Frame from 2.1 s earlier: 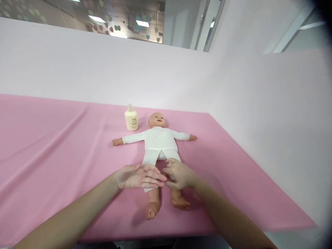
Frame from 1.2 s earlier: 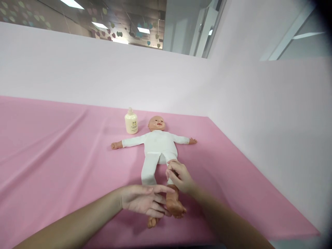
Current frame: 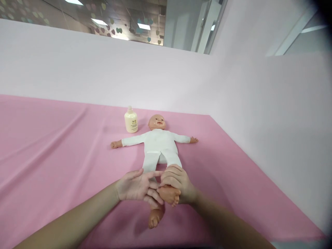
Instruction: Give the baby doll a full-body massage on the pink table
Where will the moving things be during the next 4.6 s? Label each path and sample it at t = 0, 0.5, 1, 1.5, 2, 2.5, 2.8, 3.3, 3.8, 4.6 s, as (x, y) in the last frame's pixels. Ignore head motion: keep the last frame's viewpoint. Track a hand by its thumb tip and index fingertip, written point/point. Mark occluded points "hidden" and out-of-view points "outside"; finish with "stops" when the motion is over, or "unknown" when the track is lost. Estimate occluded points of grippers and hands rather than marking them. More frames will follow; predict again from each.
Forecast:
left hand: (144, 169)/(167, 176) (146, 172)/(167, 182) (146, 174)/(167, 187) (146, 173)/(168, 186) (145, 173)/(167, 187) (144, 172)/(167, 187) (145, 173)/(168, 188) (145, 170)/(165, 184) (145, 173)/(166, 185) (148, 175)/(168, 188)
right hand: (161, 194)/(162, 187) (166, 204)/(165, 194) (164, 213)/(156, 196) (164, 201)/(162, 197) (165, 202)/(165, 197) (167, 200)/(166, 196) (170, 200)/(159, 190) (158, 198)/(161, 175) (163, 189)/(161, 180) (168, 215)/(168, 202)

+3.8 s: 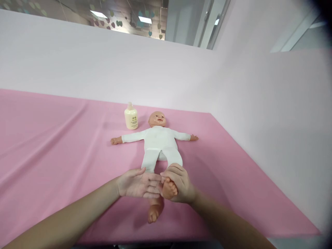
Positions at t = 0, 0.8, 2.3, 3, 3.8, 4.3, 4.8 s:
left hand: (144, 169)/(165, 181) (147, 171)/(168, 184) (146, 174)/(167, 186) (144, 168)/(163, 180) (139, 164)/(159, 172) (152, 122)/(153, 121) (157, 117)/(149, 120)
right hand: (162, 185)/(160, 176) (167, 210)/(167, 197) (158, 207)/(160, 202) (159, 208)/(159, 206) (159, 180)/(157, 186) (171, 154)/(176, 143) (164, 161)/(165, 141)

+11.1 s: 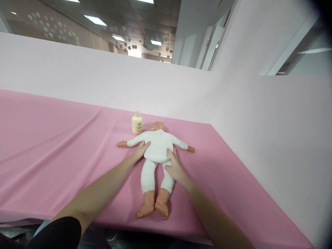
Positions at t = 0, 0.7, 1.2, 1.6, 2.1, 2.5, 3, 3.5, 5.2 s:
left hand: (152, 142)/(148, 147) (143, 114)/(140, 109) (168, 141)/(167, 133) (167, 152)/(169, 142) (164, 148)/(168, 144) (161, 143)/(167, 141) (157, 140)/(158, 134) (154, 140)/(154, 134) (164, 149)/(168, 147)
right hand: (167, 166)/(169, 148) (165, 165)/(166, 149) (162, 164)/(164, 149) (158, 158)/(159, 145) (158, 140)/(157, 135) (163, 140)/(167, 134) (156, 150)/(161, 141) (162, 140)/(165, 134) (158, 139)/(154, 139)

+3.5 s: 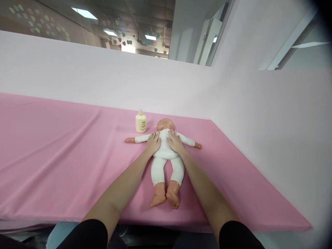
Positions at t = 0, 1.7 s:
left hand: (159, 138)/(158, 132) (170, 146)/(173, 144)
right hand: (167, 138)/(169, 131) (165, 137)/(160, 136)

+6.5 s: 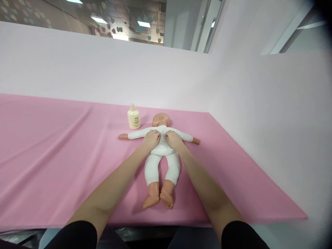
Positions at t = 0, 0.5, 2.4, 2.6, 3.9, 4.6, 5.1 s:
left hand: (159, 136)/(160, 137) (158, 135)/(160, 133) (154, 145)/(155, 144) (154, 145)/(156, 141) (160, 139)/(159, 140) (165, 146)/(163, 146) (163, 141)/(162, 139)
right hand: (167, 136)/(165, 137) (167, 134)/(164, 132) (171, 144)/(167, 140) (170, 140)/(168, 136) unknown

